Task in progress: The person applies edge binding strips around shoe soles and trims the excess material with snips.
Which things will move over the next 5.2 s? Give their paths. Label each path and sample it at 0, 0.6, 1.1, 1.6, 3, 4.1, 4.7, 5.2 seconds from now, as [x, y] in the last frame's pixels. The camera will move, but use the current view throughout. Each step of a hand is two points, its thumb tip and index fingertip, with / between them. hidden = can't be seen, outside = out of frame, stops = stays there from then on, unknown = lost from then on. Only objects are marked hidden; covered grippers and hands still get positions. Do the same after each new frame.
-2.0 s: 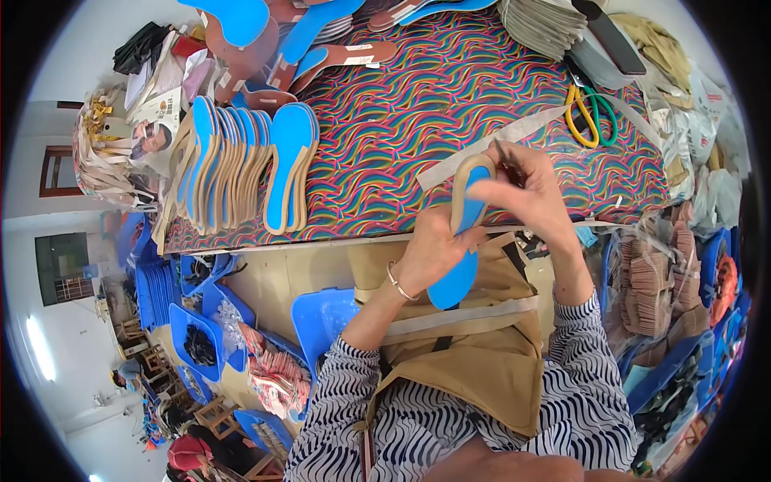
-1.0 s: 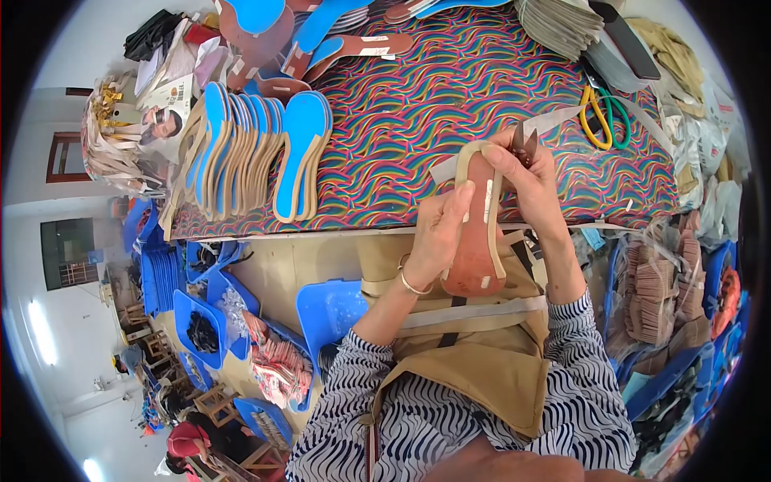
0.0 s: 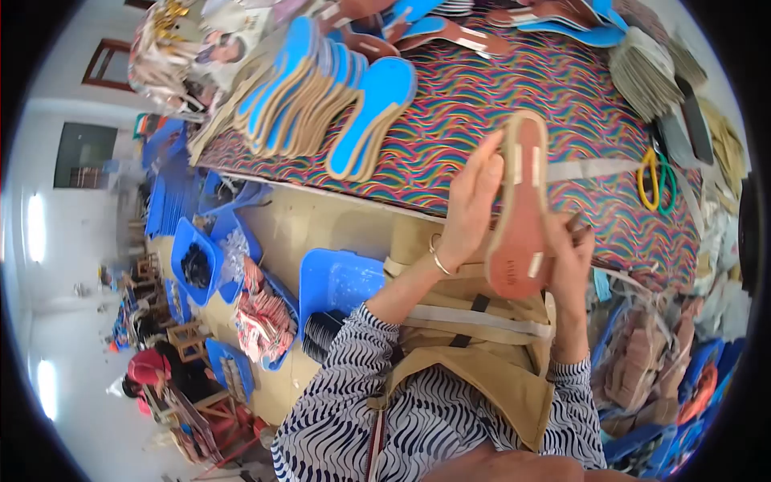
blue and brown insole: [522, 211] [374, 102] stops
blue and brown insole: [455, 36] [455, 36] [456, 28] [539, 59] [520, 184] [532, 175] [544, 160] [500, 128]
beige edge binding strip: [590, 169] [593, 169] [610, 172] [631, 177] [615, 196] [620, 214] [617, 203] [606, 235]
small dark thread snips: [573, 227] [533, 184] [556, 170] hidden [591, 202] [580, 213] [588, 206] [586, 213]
left hand: [499, 159]/[510, 167] [358, 121]/[350, 103] [456, 21]/[464, 26] [551, 81]/[541, 86] [534, 171]/[526, 156] [556, 158]/[549, 139] [564, 154]/[570, 141] [518, 124]/[538, 134]
right hand: [551, 218]/[544, 222] [535, 186]/[530, 163] [552, 176]/[555, 154] [607, 141]/[605, 133] [560, 192]/[563, 172] [560, 199]/[554, 191] [560, 194]/[554, 186] [560, 224]/[567, 207]

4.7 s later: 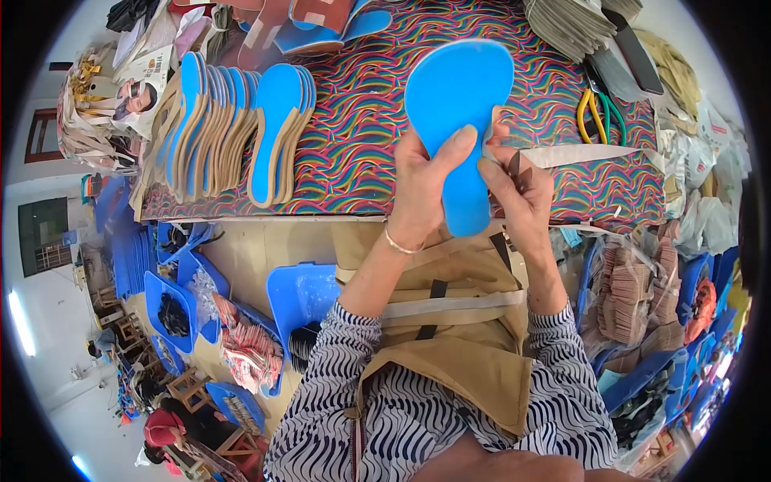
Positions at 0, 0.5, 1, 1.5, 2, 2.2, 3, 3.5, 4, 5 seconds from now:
blue and brown insole: [461, 133] [402, 113] [409, 113] [397, 112] [423, 129] [470, 157] [414, 130] [380, 139] [402, 146] [435, 229]
beige edge binding strip: [560, 154] [554, 190] [568, 188] [568, 188] [579, 194] [597, 196] [578, 197] [565, 218] [603, 206] [521, 214]
small dark thread snips: [520, 172] [519, 181] [518, 191] [520, 187] [535, 200] [539, 165] [505, 202] [498, 233] [537, 206] [573, 206]
left hand: [473, 125]/[480, 108] [412, 106]/[441, 109] [423, 116]/[448, 115] [414, 117]/[438, 115] [436, 137]/[456, 146] [497, 192]/[498, 180] [459, 149]/[463, 143] [377, 112]/[400, 124] [426, 147]/[444, 151] [472, 213]/[481, 208]
right hand: [483, 168]/[476, 160] [494, 198]/[496, 178] [475, 193]/[478, 188] [492, 180]/[500, 142] [492, 217]/[487, 200] [497, 168]/[493, 158] [482, 202]/[478, 168] [463, 227]/[465, 201] [501, 199]/[496, 188] [524, 216]/[529, 210]

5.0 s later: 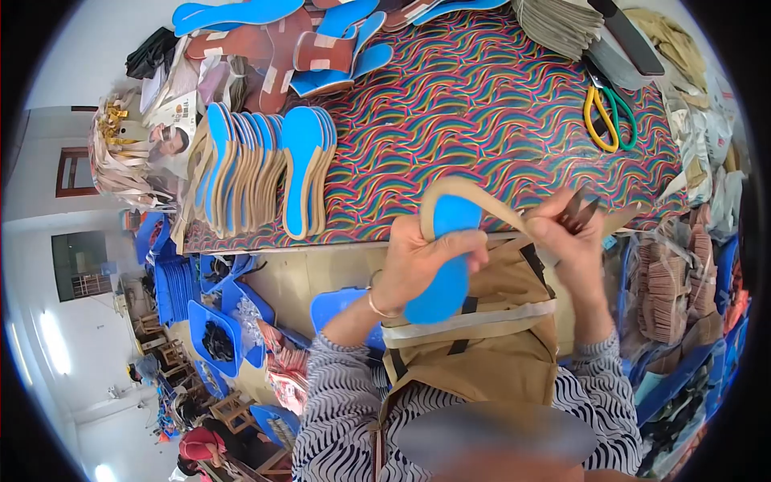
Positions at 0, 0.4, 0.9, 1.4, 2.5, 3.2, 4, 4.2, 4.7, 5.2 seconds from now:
blue and brown insole: [445, 251] [459, 230] [469, 229] [464, 206] [439, 208] [446, 217] [454, 209] [457, 205] [480, 240] [483, 245]
beige edge binding strip: [530, 227] [584, 222] [587, 220] [585, 210] [564, 140] stops
small dark thread snips: [577, 212] [530, 209] [525, 212] [529, 177] hidden [510, 173] [526, 215] [518, 230] [536, 176] hidden
left hand: [476, 232]/[488, 226] [446, 163]/[466, 143] [453, 159]/[461, 151] [492, 173]/[497, 157] [415, 165]/[432, 165] [452, 181]/[461, 177] [483, 211]/[481, 192] [483, 198]/[478, 189] [503, 249]/[497, 234] [509, 242]/[519, 236]
right hand: [530, 229]/[535, 222] [490, 213]/[485, 206] [496, 215]/[503, 217] [490, 186]/[486, 175] [503, 203]/[488, 210] [500, 179]/[500, 202] [494, 223]/[499, 228] [492, 231]/[500, 239] [496, 187]/[509, 185] [515, 153]/[490, 154]

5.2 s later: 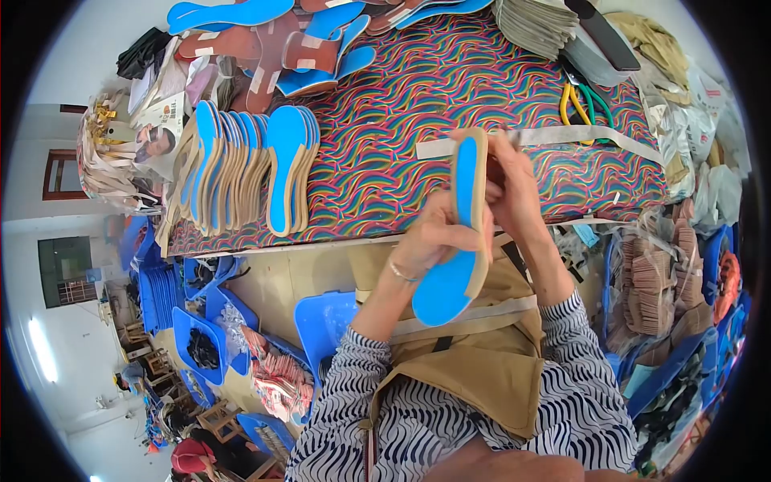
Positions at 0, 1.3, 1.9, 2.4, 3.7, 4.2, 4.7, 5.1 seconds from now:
blue and brown insole: [461, 231] [430, 191] [445, 202] [305, 150] [286, 164] stops
blue and brown insole: hidden hidden hidden hidden [427, 82] [412, 130] [425, 179] [431, 178]
beige edge binding strip: [548, 135] [548, 135] [548, 135] [548, 135] [563, 136] [578, 138] [572, 176] [573, 174]
small dark thread snips: hidden [486, 228] [510, 226] [465, 165] [510, 156] [547, 154] [504, 171] [514, 162]
left hand: [486, 225]/[497, 221] [406, 150]/[409, 180] [397, 151]/[403, 144] [287, 194]/[273, 180] [435, 91]/[438, 54] [423, 106]/[422, 94] [423, 156]/[415, 142] [431, 153]/[424, 143]
right hand: [489, 141]/[466, 144] [454, 227]/[463, 231] [481, 233]/[483, 234] [435, 167]/[440, 183] [494, 158]/[504, 148] [508, 145]/[504, 129] [466, 172]/[462, 145] [485, 169]/[476, 162]

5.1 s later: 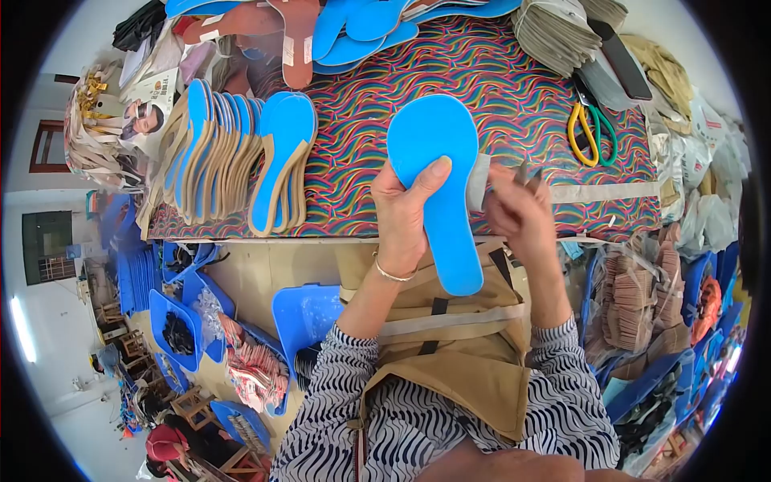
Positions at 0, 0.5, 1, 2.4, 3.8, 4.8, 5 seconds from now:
blue and brown insole: [441, 189] [450, 179] [464, 181] [468, 193] [394, 190] [456, 233] [447, 229]
beige edge binding strip: [572, 193] [570, 198] [565, 205] [579, 206] [587, 230] [578, 227] [574, 229]
small dark thread snips: [526, 181] [514, 195] [507, 213] [513, 187] hidden [526, 217] [513, 215]
left hand: [444, 163]/[436, 151] [463, 153]/[455, 138] [474, 165]/[462, 147] [487, 215]/[495, 198] [451, 277]/[448, 228] [466, 177]/[484, 163] [436, 164]/[461, 161]
right hand: [496, 185]/[488, 176] [487, 191]/[476, 179] [480, 211]/[480, 215] [481, 183]/[485, 181] [493, 210]/[492, 204] [481, 216]/[482, 214] [473, 216]/[472, 210]

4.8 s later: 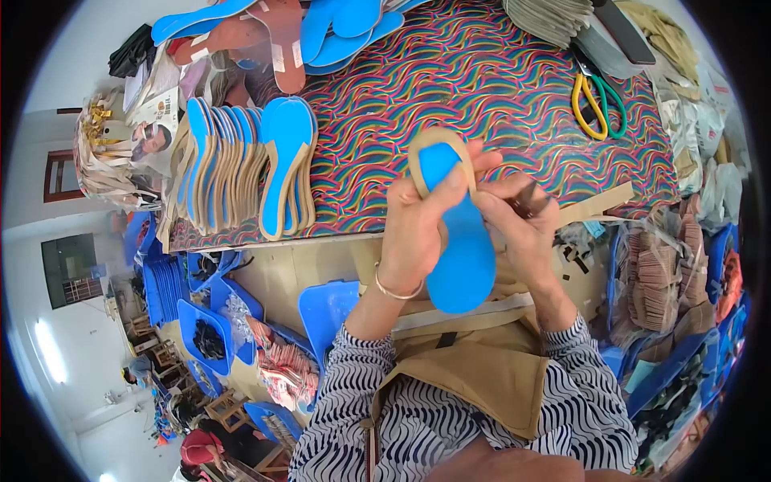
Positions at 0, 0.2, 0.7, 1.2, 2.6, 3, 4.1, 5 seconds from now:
blue and brown insole: [455, 223] [445, 219] [452, 214] [415, 188] [433, 201] [473, 245] [480, 218] [434, 238]
beige edge binding strip: [584, 207] [580, 210] [579, 211] [521, 144] [474, 142] [474, 142] [474, 142] hidden
small dark thread snips: [529, 200] [515, 199] [519, 193] [604, 94] [498, 184] [500, 147] [526, 141] hidden
left hand: [457, 164]/[477, 148] [424, 154]/[453, 148] [470, 180]/[480, 160] [391, 140]/[409, 145] [461, 177]/[452, 162] [500, 245]/[499, 233] [466, 189]/[474, 212] [371, 229]/[367, 199]
right hand: [482, 203]/[483, 200] [473, 203]/[471, 197] [478, 200]/[477, 198] [566, 116]/[562, 107] [462, 200]/[477, 205] [473, 150]/[499, 165] [491, 140]/[491, 155] [419, 133]/[411, 147]

